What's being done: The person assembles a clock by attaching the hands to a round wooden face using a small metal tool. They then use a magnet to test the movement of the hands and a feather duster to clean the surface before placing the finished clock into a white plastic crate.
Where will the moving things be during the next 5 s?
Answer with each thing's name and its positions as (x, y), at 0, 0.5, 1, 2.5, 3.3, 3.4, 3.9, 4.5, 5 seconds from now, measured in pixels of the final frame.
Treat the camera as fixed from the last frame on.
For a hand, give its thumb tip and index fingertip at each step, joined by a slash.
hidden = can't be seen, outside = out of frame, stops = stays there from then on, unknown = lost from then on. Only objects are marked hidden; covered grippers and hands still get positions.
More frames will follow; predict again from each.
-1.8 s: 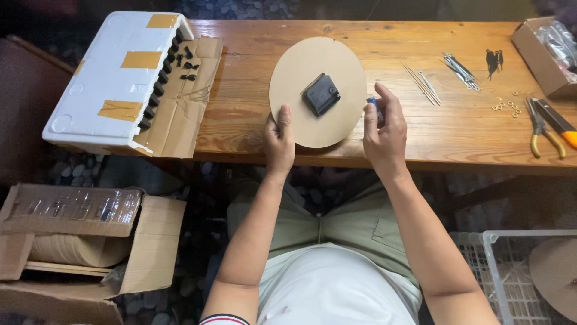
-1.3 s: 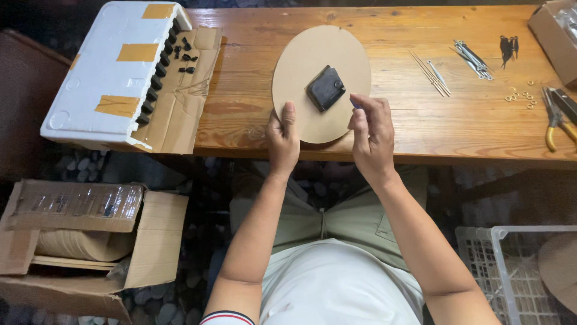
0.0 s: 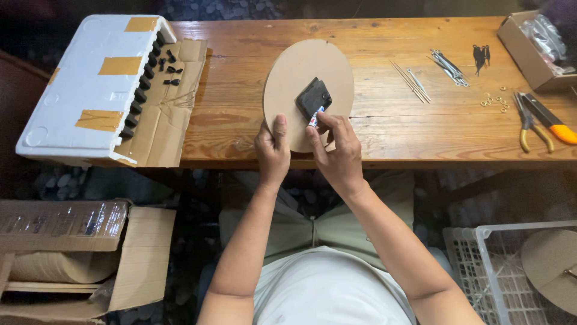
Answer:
round wooden clock: (308, 95) (310, 96) (309, 97) (312, 98) (361, 136) (361, 136) (341, 130) stops
left hand: (278, 113)/(283, 121) (281, 114)/(286, 121) (281, 114)/(287, 124) (283, 119)/(288, 127) (311, 158)/(318, 150) (311, 159)/(317, 149) (303, 146)/(298, 130) (303, 143)/(288, 129) (302, 142)/(287, 130)
right hand: (309, 129)/(318, 116) (314, 121)/(327, 113) (319, 122)/(327, 111) (317, 122)/(325, 122) (398, 98)/(367, 88) (400, 94)/(368, 84) (385, 93)/(356, 84) (380, 96)/(352, 88) (377, 95)/(349, 89)

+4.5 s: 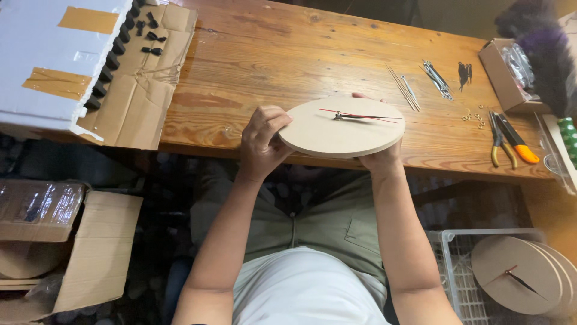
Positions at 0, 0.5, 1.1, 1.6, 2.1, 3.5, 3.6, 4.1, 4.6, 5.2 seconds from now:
right hand: (385, 98)/(356, 86) (381, 97)/(353, 86) (382, 98)/(354, 86) (381, 100)/(353, 88) (381, 100)/(354, 88) (379, 104)/(354, 91) stops

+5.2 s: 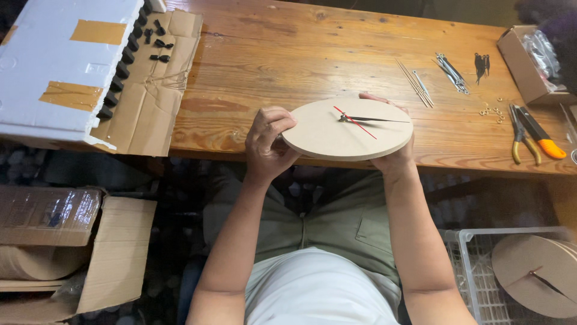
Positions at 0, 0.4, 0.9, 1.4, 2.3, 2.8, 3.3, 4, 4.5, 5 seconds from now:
round wooden clock: (347, 128) (346, 128) (345, 128) (340, 128) (327, 85) (327, 85) (330, 87) stops
blue and white battery: hidden hidden hidden hidden (354, 103) (350, 103) (367, 101) (368, 106) (369, 109) (360, 110)
left hand: (310, 138)/(296, 125) (310, 137)/(297, 125) (313, 139)/(298, 124) (306, 127)/(294, 103) (300, 106)/(299, 120) (299, 104)/(299, 120) (305, 109)/(299, 123) (312, 111)/(304, 122) stops
right hand: (387, 106)/(361, 93) (387, 108)/(363, 94) (389, 109)/(365, 94) (390, 109)/(366, 91) (377, 104)/(379, 89) (342, 118)/(351, 101) (334, 118)/(358, 87) (337, 117)/(351, 93) (359, 109)/(358, 96) (330, 116)/(353, 94)

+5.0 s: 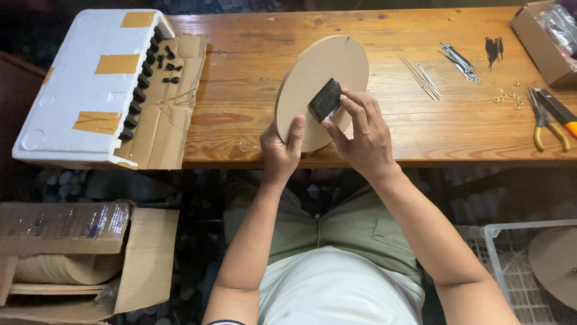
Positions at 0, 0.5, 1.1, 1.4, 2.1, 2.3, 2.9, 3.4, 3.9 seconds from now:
round wooden clock: (322, 94) (323, 92) (319, 93) (318, 92) (315, 91) (314, 91) (309, 89) (289, 72) (282, 61)
blue and white battery: (331, 115) (334, 112) (364, 101) (384, 103) (556, 61) (554, 60) (537, 74) stops
black and purple feather duster: hidden hidden outside outside outside outside (558, 24) (503, 16) (375, 60)
left hand: (301, 115)/(296, 128) (303, 112)/(301, 125) (298, 112)/(297, 122) (297, 112)/(295, 121) (295, 114)/(292, 114) (295, 115)/(291, 114) (272, 99)/(288, 112) (254, 85)/(269, 79) (251, 71)/(267, 72)
right hand: (323, 120)/(341, 96) (329, 119)/(339, 96) (347, 118)/(343, 103) (366, 117)/(362, 104) (530, 65)/(550, 65) (546, 69)/(545, 67) unknown

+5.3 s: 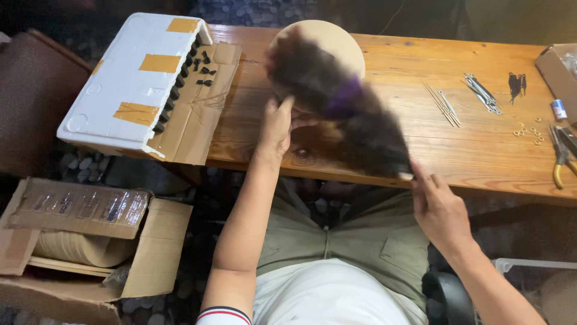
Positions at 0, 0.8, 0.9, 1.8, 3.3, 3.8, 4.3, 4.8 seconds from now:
round wooden clock: (318, 61) (316, 63) (318, 61) (367, 99) (326, 92) (325, 88) (318, 64) (294, 57)
black and purple feather duster: (347, 107) (406, 81) (334, 128) (495, 57) (391, 78) (412, 64) (314, 118) (392, 111)
left hand: (294, 90)/(297, 92) (296, 90)/(299, 89) (314, 108)/(305, 98) (321, 125)/(334, 109) (291, 104)/(297, 94) (295, 102)/(303, 91) (302, 103)/(305, 94) (266, 83)/(275, 67)
right hand: (416, 185)/(411, 161) (421, 193)/(422, 169) (412, 202)/(406, 178) (475, 126)/(455, 136) (456, 151)/(452, 139) (442, 149)/(445, 124) (387, 213)/(378, 182) (442, 213)/(444, 184)

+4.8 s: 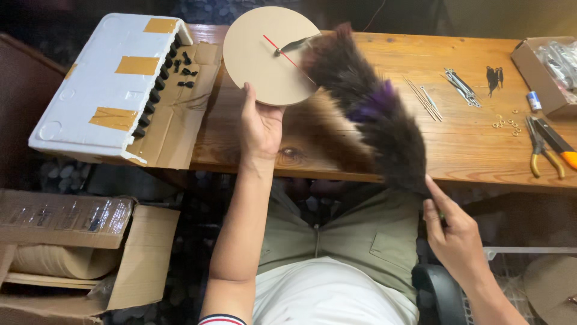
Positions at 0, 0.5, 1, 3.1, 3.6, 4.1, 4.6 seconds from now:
round wooden clock: (274, 56) (284, 61) (300, 72) (352, 110) (452, 143) outside outside
black and purple feather duster: (374, 108) (385, 98) (382, 66) outside hidden hidden hidden
left hand: (246, 84)/(256, 66) (255, 85)/(264, 70) (268, 92)/(276, 81) (306, 111)/(317, 104) (389, 136)/(403, 130) (562, 246)/(567, 243) outside
right hand: (427, 207)/(428, 179) (427, 209)/(430, 183) (403, 169)/(403, 141) outside (536, 153)/(523, 139) outside outside

